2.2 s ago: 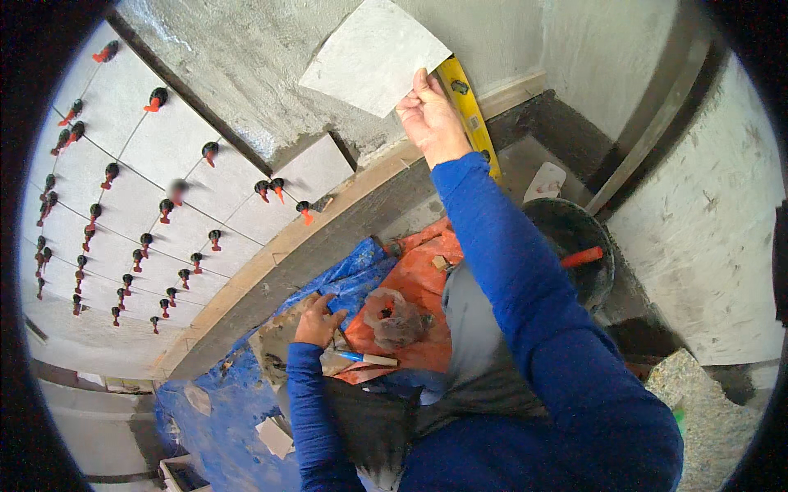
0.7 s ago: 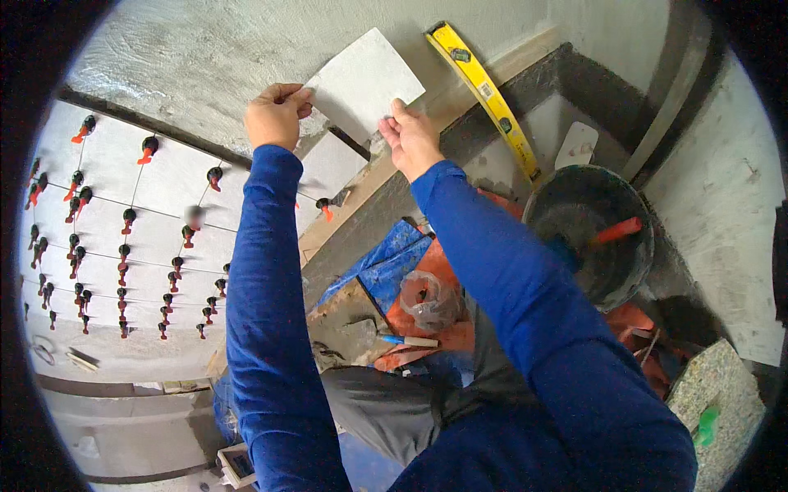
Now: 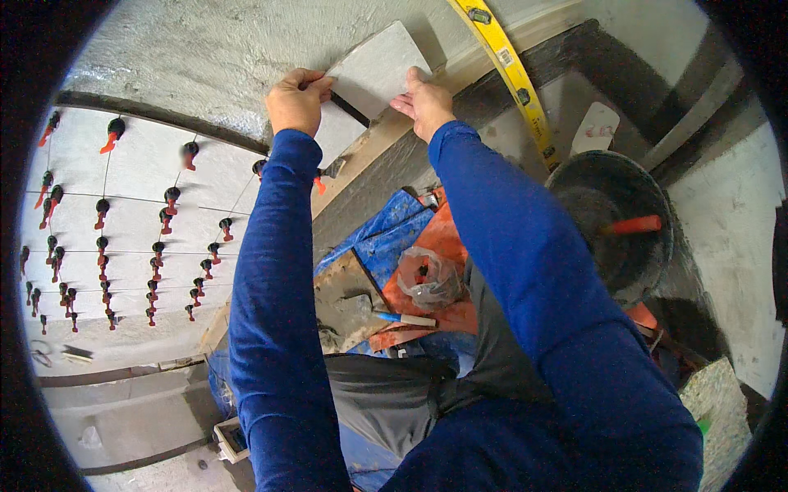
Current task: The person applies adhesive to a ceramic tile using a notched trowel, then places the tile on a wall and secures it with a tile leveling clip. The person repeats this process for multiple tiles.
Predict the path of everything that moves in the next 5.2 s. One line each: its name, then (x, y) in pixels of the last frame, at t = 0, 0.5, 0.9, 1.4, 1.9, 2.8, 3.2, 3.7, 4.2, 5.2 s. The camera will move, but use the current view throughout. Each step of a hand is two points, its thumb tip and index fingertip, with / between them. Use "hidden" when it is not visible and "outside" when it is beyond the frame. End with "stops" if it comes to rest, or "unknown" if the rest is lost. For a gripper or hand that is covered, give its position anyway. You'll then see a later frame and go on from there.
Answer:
left hand: (328, 79)/(324, 76) (337, 88)/(330, 84) (338, 91)/(332, 88) (340, 89)/(333, 88) (335, 89)/(331, 86) (335, 90)/(328, 85) (330, 100)/(321, 90) (331, 95)/(322, 88) (373, 241)/(364, 220) (357, 285)/(341, 262)
right hand: (409, 68)/(405, 84) (406, 69)/(405, 88) (403, 72)/(404, 89) (392, 81)/(416, 63) (382, 99)/(416, 62) (379, 99)/(412, 65) (378, 101)/(410, 63) (381, 101)/(411, 67) (371, 106)/(413, 64) (379, 105)/(417, 63)

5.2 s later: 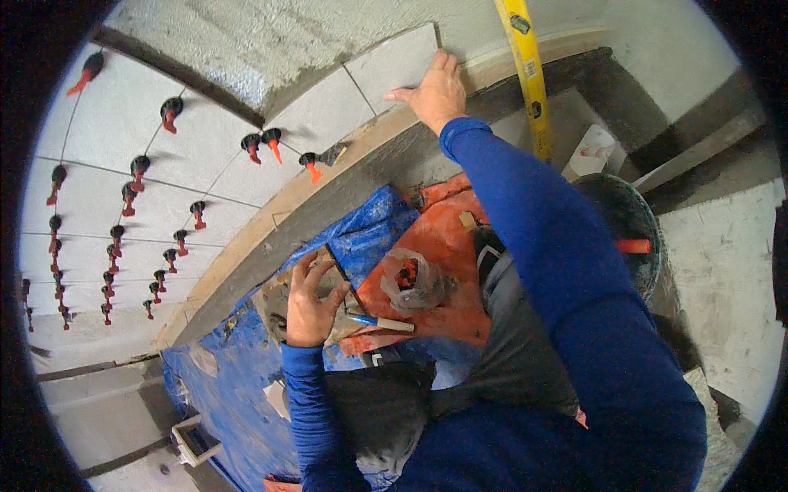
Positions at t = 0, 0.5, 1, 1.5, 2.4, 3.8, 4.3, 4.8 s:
left hand: (346, 289)/(329, 262) (362, 276)/(334, 234) (378, 280)/(360, 257) (419, 304)/(400, 300) (583, 211)/(563, 214) (602, 225)/(594, 214) (654, 221)/(650, 204) (354, 250)/(344, 250)
right hand: (390, 93)/(439, 56) (389, 79)/(448, 43) (353, 103)/(398, 62) (328, 181)/(345, 134) (558, 200)/(555, 204) (583, 217)/(582, 216) (601, 248)/(605, 240) (461, 175)/(456, 164)

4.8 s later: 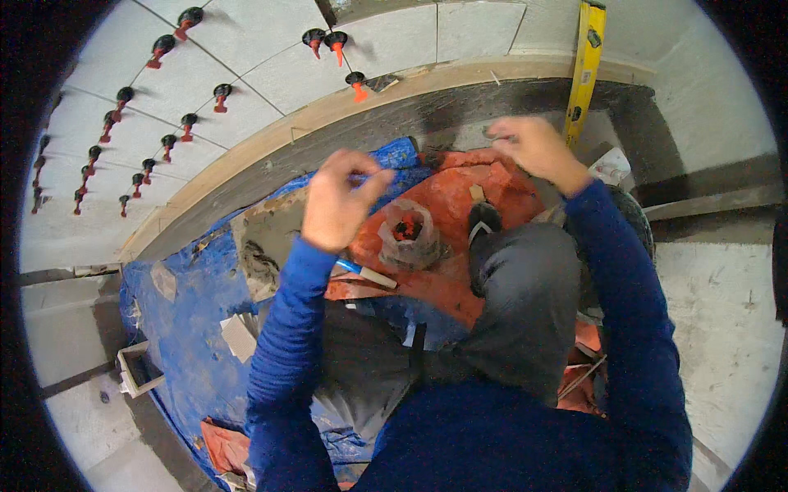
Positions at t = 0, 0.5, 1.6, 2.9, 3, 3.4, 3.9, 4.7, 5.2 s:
small folded black shim: hidden hidden (450, 163) (413, 150) (391, 153) (414, 141) (474, 75) (473, 65) (473, 65)
left hand: (390, 175)/(377, 172) (344, 230)/(338, 205) (415, 172)/(406, 147) (401, 143)/(399, 148) (387, 147)/(380, 147) (412, 145)/(403, 135) (451, 40)/(503, 33) (430, 42)/(487, 33) (439, 39)/(501, 35)
right hand: (499, 143)/(495, 133) (472, 195)/(479, 190) (440, 161)/(433, 161) (416, 159)/(423, 158) (408, 175)/(416, 173) (440, 134)/(444, 130) (469, 78)/(465, 82) (465, 68)/(465, 71) (465, 67)/(466, 70)

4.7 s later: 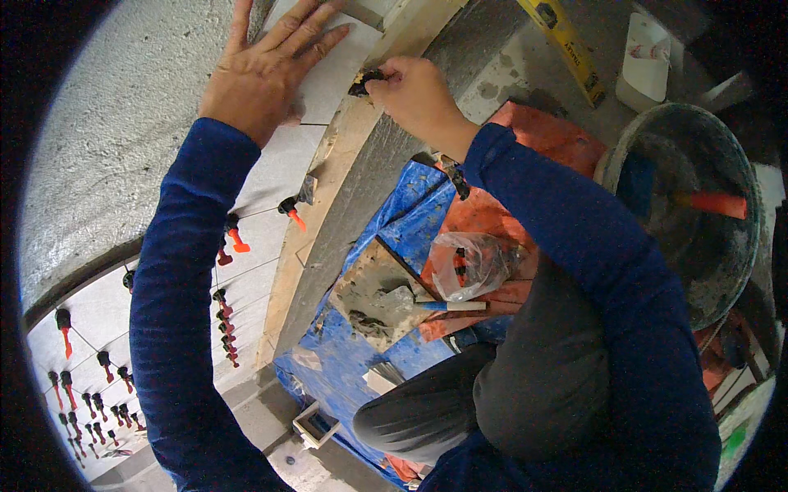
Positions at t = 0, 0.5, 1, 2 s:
small folded black shim: (366, 82) (364, 84) (350, 98) (349, 97)
left hand: (296, 119)/(331, 41) (298, 110)/(339, 30) (300, 98)/(345, 26) (370, 351)/(360, 337)
right hand: (368, 85)/(377, 82) (366, 85)/(375, 83) (345, 92)/(354, 102) (356, 41)/(358, 14)

